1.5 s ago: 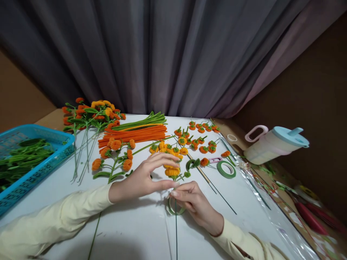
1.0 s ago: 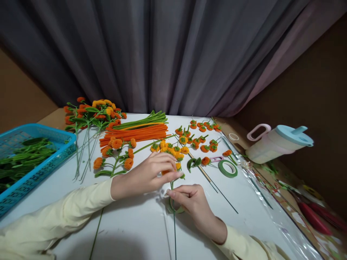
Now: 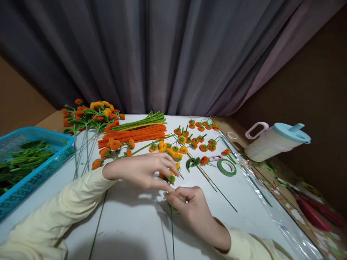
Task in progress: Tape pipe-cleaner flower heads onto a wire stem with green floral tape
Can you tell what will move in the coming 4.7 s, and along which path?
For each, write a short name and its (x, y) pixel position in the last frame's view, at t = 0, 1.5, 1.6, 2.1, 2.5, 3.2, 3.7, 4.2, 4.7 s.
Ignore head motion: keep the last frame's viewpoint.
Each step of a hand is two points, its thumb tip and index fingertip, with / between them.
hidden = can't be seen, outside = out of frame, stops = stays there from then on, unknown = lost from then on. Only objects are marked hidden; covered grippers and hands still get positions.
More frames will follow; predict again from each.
wire stem with yellow flower and green bud: (171, 196) (176, 202) (177, 202) (177, 198) stops
left hand: (171, 190)/(170, 189) (181, 190)/(175, 198) (183, 192)/(177, 201) (179, 191)/(177, 187) (169, 194)/(165, 188) (168, 192)/(172, 190) (171, 194)/(171, 192) (160, 197)/(162, 201) (167, 194)/(167, 194)
right hand: (166, 193)/(173, 210) (169, 199)/(174, 213) unknown

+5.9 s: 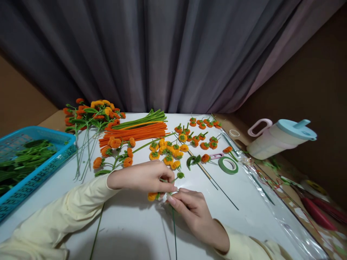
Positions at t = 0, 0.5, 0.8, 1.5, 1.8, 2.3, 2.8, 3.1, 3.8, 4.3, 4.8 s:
left hand: (177, 189)/(164, 193) (174, 194)/(165, 198) (173, 195)/(164, 197) (176, 197)/(166, 207) (176, 192)/(174, 210) (167, 164)/(167, 165) (174, 193)/(179, 178) (177, 188)/(172, 195) (172, 186)/(177, 186) (171, 185)/(178, 187) (173, 189)/(176, 181)
right hand: (170, 197)/(166, 209) (169, 197)/(160, 208) (169, 199)/(158, 207) (171, 206)/(165, 220) (173, 211)/(165, 223) (171, 198)/(165, 214) (170, 196)/(180, 217) (171, 196)/(184, 214) (169, 198)/(166, 213) (169, 196)/(166, 213) (169, 194)/(161, 205)

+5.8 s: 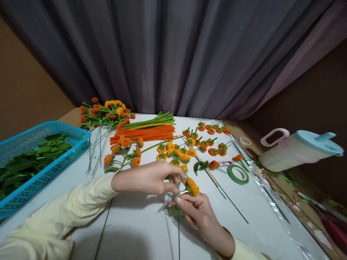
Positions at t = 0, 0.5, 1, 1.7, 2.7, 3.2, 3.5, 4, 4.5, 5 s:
wire stem with yellow flower and green bud: (178, 202) (180, 195) stops
left hand: (179, 192)/(185, 187) (132, 145)/(133, 145) (125, 152)/(126, 145) stops

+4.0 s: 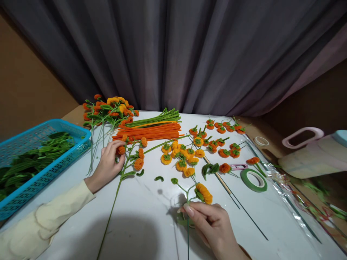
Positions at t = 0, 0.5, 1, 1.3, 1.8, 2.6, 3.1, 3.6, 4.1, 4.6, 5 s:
wire stem with yellow flower and green bud: (188, 204) (188, 204) (187, 205) (188, 205) (188, 205) (188, 204) (188, 204) (190, 206) (194, 213) (186, 213) (183, 210)
left hand: (123, 152)/(126, 145) (123, 153)/(126, 145) (124, 153)/(126, 145) (124, 153)/(126, 145) (125, 153)/(125, 143) (126, 153)/(127, 141) (127, 151)/(128, 140) (125, 135)/(126, 133) (176, 182)/(178, 193) unknown
right hand: (186, 206)/(176, 217) (186, 205)/(177, 217) (186, 205)/(178, 218) (186, 206)/(177, 219) (186, 206)/(178, 217) (185, 204)/(179, 220) (187, 205)/(183, 221) (189, 207)/(186, 224) (197, 211)/(200, 243) (189, 212)/(185, 227) (185, 209)/(182, 222)

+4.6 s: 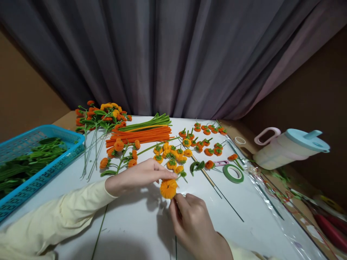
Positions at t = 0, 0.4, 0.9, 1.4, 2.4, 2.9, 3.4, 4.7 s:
wire stem with yellow flower and green bud: (175, 201) (172, 198) (172, 198) (171, 194) (176, 194) (175, 197) (174, 199) (181, 204)
right hand: (177, 199)/(174, 213) (174, 198)/(172, 210) (170, 193)/(175, 213) (169, 192)/(176, 210) (174, 191)/(175, 206) (174, 197)/(175, 207) (171, 199)/(169, 210) (181, 203)/(193, 227)

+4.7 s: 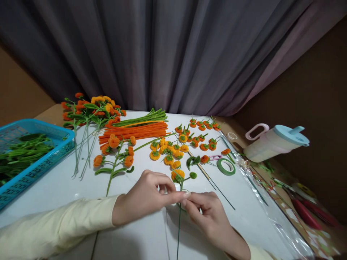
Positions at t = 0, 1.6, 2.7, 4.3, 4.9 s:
wire stem with yellow flower and green bud: (181, 198) (179, 203) (176, 191) (174, 184) (175, 183)
light green floral tape roll: (183, 200) hidden (183, 209) (185, 201) (185, 201)
left hand: (184, 192)/(177, 200) (185, 205)/(180, 214) (179, 180)/(180, 184) (180, 182)/(181, 190) (182, 181)/(172, 199)
right hand: (181, 198)/(193, 219) (172, 213)/(179, 220) (173, 187)/(169, 197) unknown

